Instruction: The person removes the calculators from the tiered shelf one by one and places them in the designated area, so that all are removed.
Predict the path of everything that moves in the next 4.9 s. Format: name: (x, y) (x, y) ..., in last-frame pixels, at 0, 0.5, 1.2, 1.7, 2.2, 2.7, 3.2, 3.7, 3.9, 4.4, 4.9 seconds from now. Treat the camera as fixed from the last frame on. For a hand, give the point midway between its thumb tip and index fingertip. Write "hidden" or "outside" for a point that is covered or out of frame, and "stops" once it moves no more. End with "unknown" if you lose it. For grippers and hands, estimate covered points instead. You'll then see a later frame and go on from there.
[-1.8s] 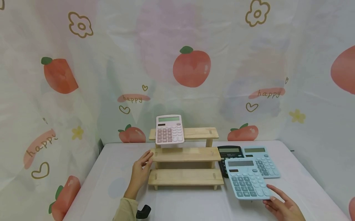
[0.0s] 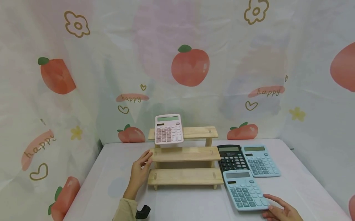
right hand: (271, 201) (271, 203) (270, 203) (273, 201) (276, 198) (270, 184) (254, 171) (239, 162) (234, 160) (221, 154) (209, 149)

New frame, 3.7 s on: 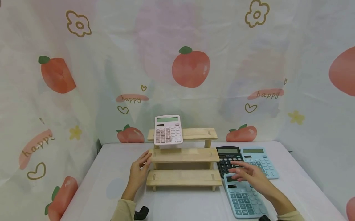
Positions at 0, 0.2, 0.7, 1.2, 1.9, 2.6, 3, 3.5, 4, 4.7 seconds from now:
right hand: (238, 164) (233, 162) (220, 156) (209, 151) (197, 144) (188, 137) stops

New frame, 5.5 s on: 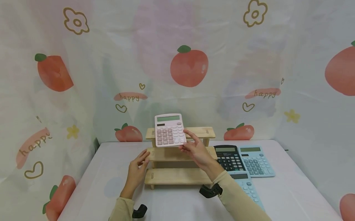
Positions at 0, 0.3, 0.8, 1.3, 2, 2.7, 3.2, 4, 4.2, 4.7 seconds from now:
pink calculator: (170, 130) (172, 131) (176, 134) (180, 137) (185, 143) (193, 148) (200, 151) (213, 156) (216, 156) (223, 158)
right hand: (190, 136) (192, 137) (196, 140) (201, 143) (206, 148) (215, 154) (222, 157) (235, 162) (238, 164) (246, 166)

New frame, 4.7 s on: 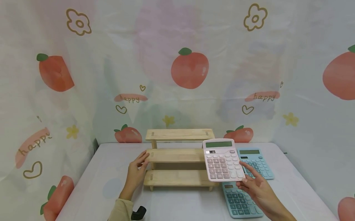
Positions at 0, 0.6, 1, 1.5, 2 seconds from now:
pink calculator: (223, 160) (230, 164) (236, 167) (244, 169) (254, 173)
right hand: (246, 168) (253, 170) (260, 174) (269, 178) (279, 182)

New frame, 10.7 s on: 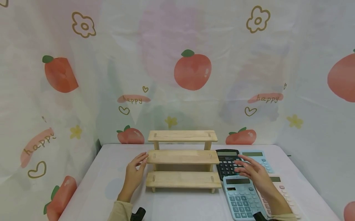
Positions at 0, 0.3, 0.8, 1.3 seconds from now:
right hand: (245, 158) (240, 156) (233, 153) (229, 151)

